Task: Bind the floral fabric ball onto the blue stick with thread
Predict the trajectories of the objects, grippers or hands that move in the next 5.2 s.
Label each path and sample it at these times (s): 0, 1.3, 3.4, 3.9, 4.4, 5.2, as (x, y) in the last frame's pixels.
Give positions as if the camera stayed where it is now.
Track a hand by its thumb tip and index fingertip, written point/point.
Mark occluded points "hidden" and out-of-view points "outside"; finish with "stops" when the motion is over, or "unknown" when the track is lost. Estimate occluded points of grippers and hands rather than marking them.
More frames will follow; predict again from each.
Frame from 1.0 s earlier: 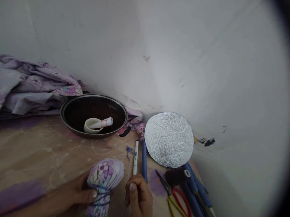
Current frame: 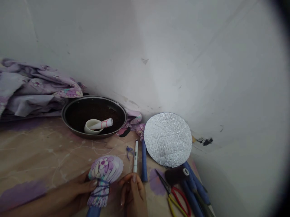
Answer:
floral fabric ball on blue stick: (104, 180) (105, 185) (105, 187) (104, 185) stops
left hand: (101, 180)/(109, 171) (100, 190)/(116, 171) (102, 194)/(115, 171) unknown
right hand: (133, 175)/(121, 184) (115, 191)/(109, 199) unknown

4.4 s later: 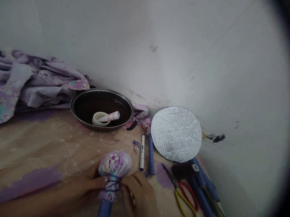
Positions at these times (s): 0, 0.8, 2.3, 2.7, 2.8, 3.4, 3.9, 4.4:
left hand: (111, 179)/(124, 160) (111, 180)/(122, 162) (113, 184)/(120, 168) (113, 181)/(119, 167) (113, 181)/(120, 167) (112, 178)/(121, 157) stops

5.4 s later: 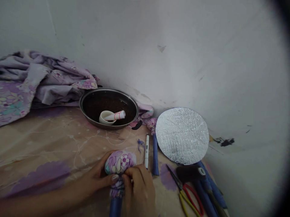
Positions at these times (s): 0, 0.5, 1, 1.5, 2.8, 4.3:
needle with dark thread: hidden (130, 171) (136, 176) hidden hidden hidden
right hand: (131, 173)/(121, 180) (138, 168)/(128, 175) (157, 172)/(151, 180) unknown

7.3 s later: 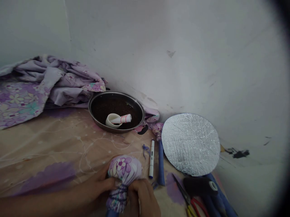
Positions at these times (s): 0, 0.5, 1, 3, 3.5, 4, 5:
floral fabric ball on blue stick: (122, 181) (122, 181) (123, 175) (124, 185) (124, 185) (123, 186) (121, 183)
left hand: (123, 189)/(132, 162) (123, 188)/(132, 166) (125, 183)/(132, 165) (128, 176)/(134, 169) (124, 199)/(132, 168) (119, 197)/(131, 170) (120, 187)/(129, 165)

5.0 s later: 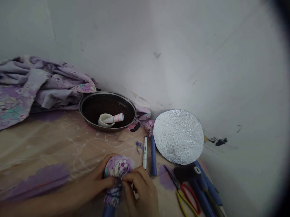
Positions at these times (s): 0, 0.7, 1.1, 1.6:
left hand: (116, 181)/(123, 162) (119, 183)/(120, 157) stops
right hand: (129, 180)/(120, 185) (131, 180)/(121, 184) (130, 180)/(121, 185) (122, 170)/(118, 178)

